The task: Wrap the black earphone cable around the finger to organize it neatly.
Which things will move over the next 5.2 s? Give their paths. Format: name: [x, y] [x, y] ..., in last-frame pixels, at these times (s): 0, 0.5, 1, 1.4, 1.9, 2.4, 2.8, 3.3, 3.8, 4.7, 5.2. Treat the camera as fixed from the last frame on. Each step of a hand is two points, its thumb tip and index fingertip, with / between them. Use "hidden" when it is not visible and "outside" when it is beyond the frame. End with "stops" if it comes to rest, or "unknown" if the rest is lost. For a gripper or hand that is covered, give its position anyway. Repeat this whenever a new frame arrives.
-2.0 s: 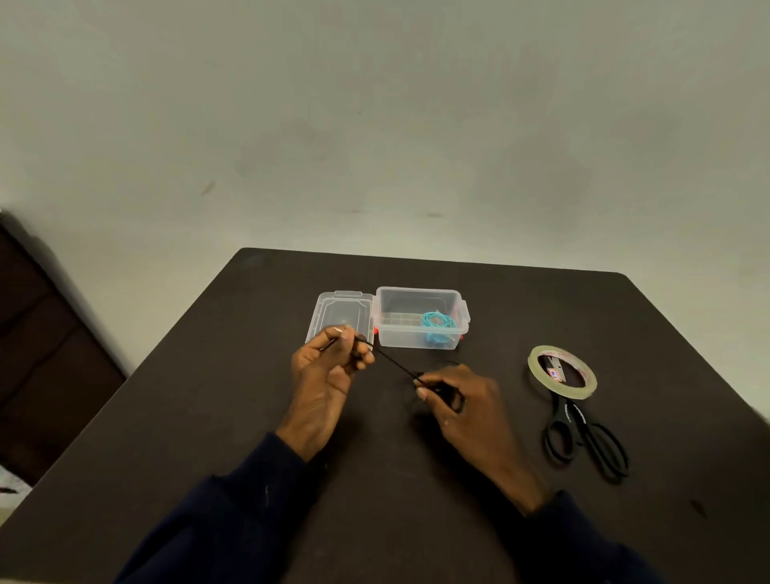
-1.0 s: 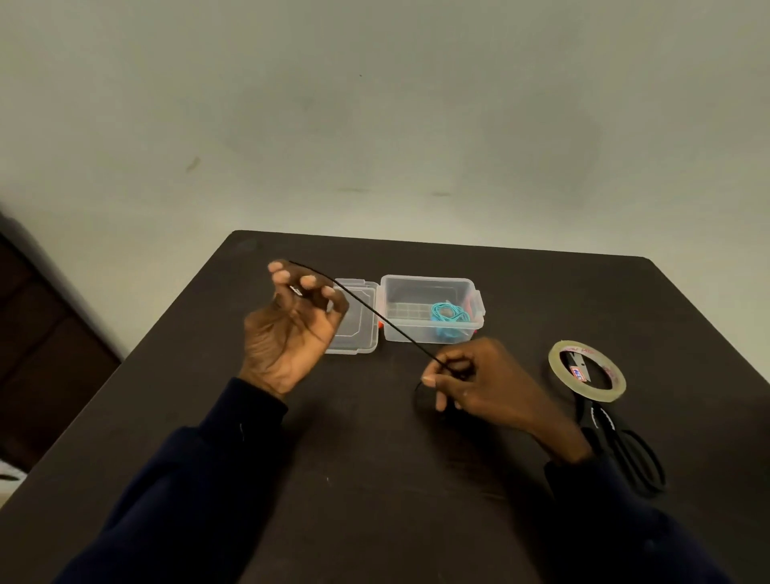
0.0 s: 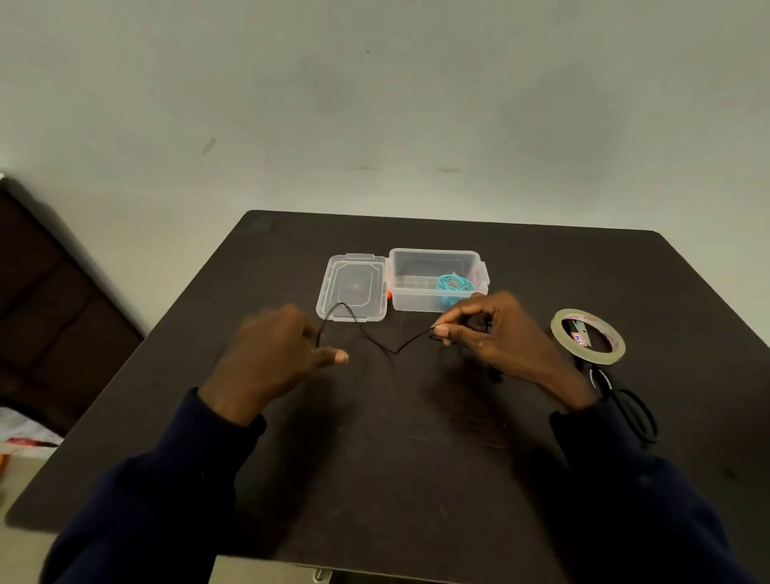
black wired earphones: [411, 340] [444, 344] [414, 318] [419, 338] [429, 337] [421, 325] [418, 358] [413, 351] [416, 335] [405, 355] [403, 360]
left hand: [343, 352]/[312, 351] [414, 322]/[416, 327] [292, 301]/[301, 304] [295, 385]/[300, 374] [417, 333]/[414, 346] [345, 317]/[349, 308] [383, 375]/[387, 362] [393, 342]/[404, 315] [382, 324]/[393, 318] [406, 319]/[412, 319] [375, 319]/[383, 323]
right hand: [439, 329]/[433, 325] [438, 352]/[433, 338] [467, 337]/[462, 335] [475, 316]/[468, 309] [448, 302]/[441, 299] [504, 311]/[491, 307] [459, 302]/[453, 304] [450, 287]/[441, 290] [477, 313]/[468, 315] [411, 361]/[415, 347] [450, 384]/[437, 353]

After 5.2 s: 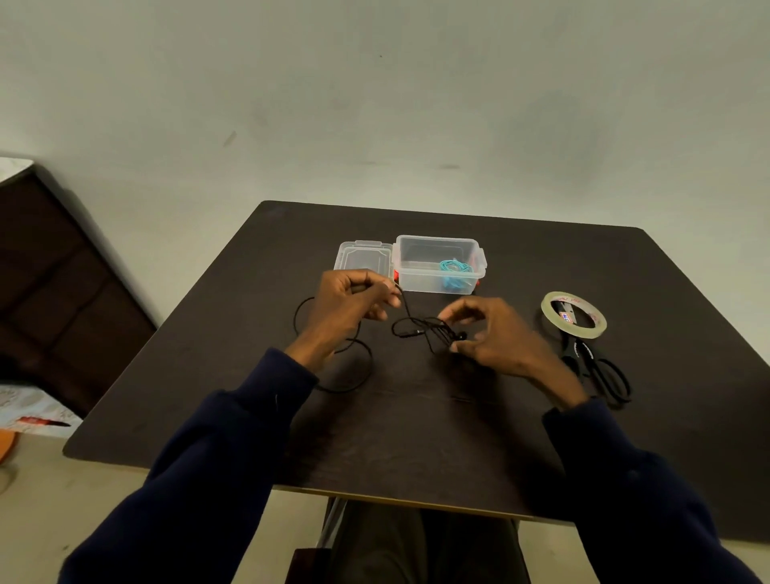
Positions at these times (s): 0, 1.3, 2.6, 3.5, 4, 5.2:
black wired earphones: [409, 325] [424, 323] [414, 294] [410, 305] [380, 316] [350, 342]
left hand: [386, 287]/[393, 292] [424, 310]/[417, 340] [388, 283]/[397, 281] [401, 306]/[402, 313] [359, 300]/[362, 285] [360, 278]/[366, 285]
right hand: [450, 348]/[439, 321] [431, 291]/[431, 282] [428, 302]/[421, 285] [421, 314]/[422, 302] [429, 313]/[427, 306] [373, 318]/[369, 310]

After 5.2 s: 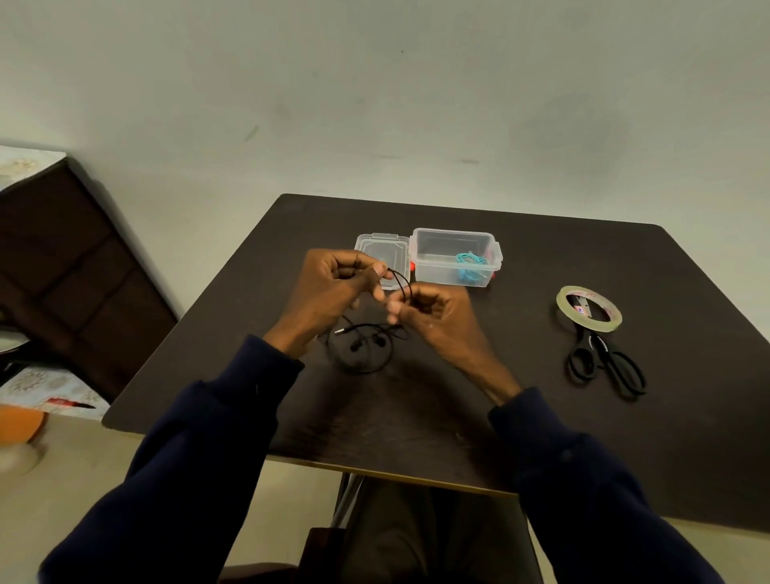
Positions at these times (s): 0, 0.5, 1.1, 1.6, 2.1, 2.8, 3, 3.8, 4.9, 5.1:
black wired earphones: [371, 328] [378, 305] [373, 322] [417, 307] [424, 302] [428, 299] [428, 301] stops
left hand: [382, 265]/[387, 273] [349, 258]/[357, 271] [431, 308]/[437, 304] [417, 300]/[424, 301] [416, 302]/[419, 296] [428, 308]/[429, 297] [424, 306]/[427, 297] stops
right hand: [393, 305]/[389, 297] [443, 318]/[432, 305] [435, 309]/[434, 300] [445, 303]/[442, 292] [445, 303]/[443, 287] [451, 292]/[449, 283] [448, 294]/[446, 282] [441, 301]/[439, 291] [431, 313]/[435, 295] [433, 313]/[437, 297]

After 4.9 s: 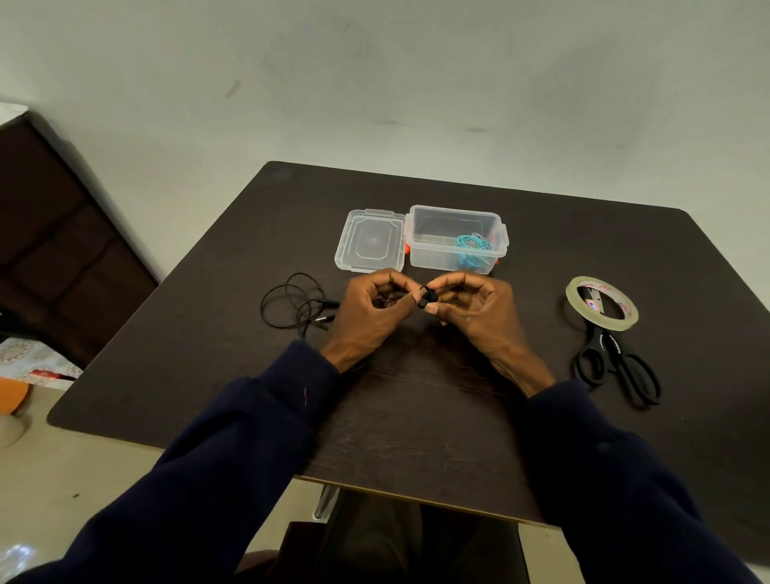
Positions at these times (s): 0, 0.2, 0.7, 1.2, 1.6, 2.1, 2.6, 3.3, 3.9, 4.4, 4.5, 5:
black wired earphones: [422, 296] [423, 297] [422, 298] [411, 287] [417, 286] [412, 301] [407, 305] [415, 293] [415, 287] [418, 276] [419, 284] [420, 282]
left hand: [416, 294]/[417, 291] [415, 293]/[417, 290] [416, 294]/[418, 293] [394, 275]/[399, 278] [404, 278]/[410, 286] [408, 279]/[414, 301] [412, 283]/[411, 305] [404, 269]/[405, 294] [400, 273]/[405, 294] [393, 271]/[402, 279] [398, 274]/[407, 276] [406, 279]/[418, 290]
right hand: [425, 306]/[431, 284] [427, 305]/[433, 287] [424, 308]/[435, 293] [435, 293]/[439, 288] [453, 288]/[451, 274] [434, 297]/[433, 280] [393, 318]/[420, 310] [432, 291]/[430, 288] [464, 279]/[458, 278] [495, 267]/[497, 281] [465, 281]/[482, 265] [443, 285]/[438, 280]

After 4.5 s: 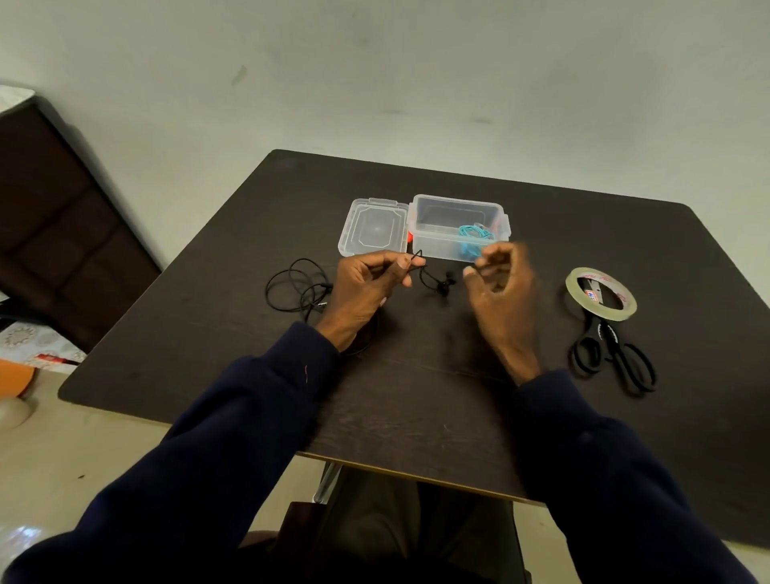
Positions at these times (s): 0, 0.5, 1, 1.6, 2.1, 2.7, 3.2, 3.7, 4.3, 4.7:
black wired earphones: [421, 272] [422, 270] [423, 286] [409, 251] [409, 255] [360, 313] [360, 313] [361, 306] [389, 297] [392, 298]
left hand: [400, 260]/[409, 262] [409, 265]/[420, 275] [416, 265]/[419, 273] [374, 239]/[384, 249] [374, 241]/[379, 257] [359, 258]/[367, 262] [296, 295]/[297, 285] [337, 292]/[343, 293] [359, 292]/[386, 294] [384, 276]/[419, 283]
right hand: [466, 268]/[483, 253] [445, 271]/[440, 267] [444, 292]/[425, 285] [464, 258]/[455, 273] [460, 268]/[473, 272] [479, 289]/[463, 268] [447, 273]/[441, 259] [387, 304]/[378, 300] [402, 255]/[403, 256] [395, 256]/[391, 254]

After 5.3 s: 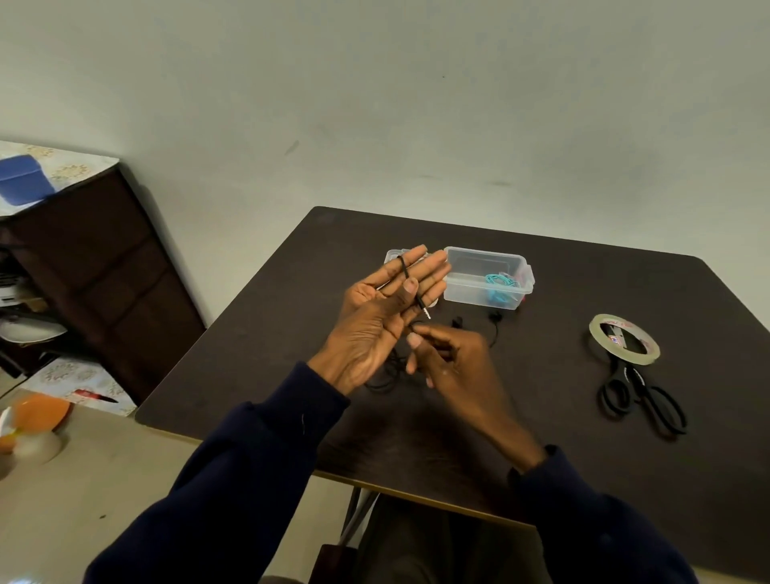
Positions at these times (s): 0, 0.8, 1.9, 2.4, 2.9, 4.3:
black wired earphones: [409, 331] [423, 339] [416, 342] [412, 344] [399, 346] [399, 318]
left hand: [417, 284]/[426, 253] [413, 272]/[440, 265] [400, 307]/[437, 321] [414, 294]/[439, 281] [390, 259]/[400, 241] [405, 288]/[424, 274]
right hand: [412, 337]/[401, 343] [435, 333]/[431, 332] [438, 273]/[433, 270] [431, 307]/[416, 313] [395, 348]/[382, 354] [406, 322]/[397, 339]

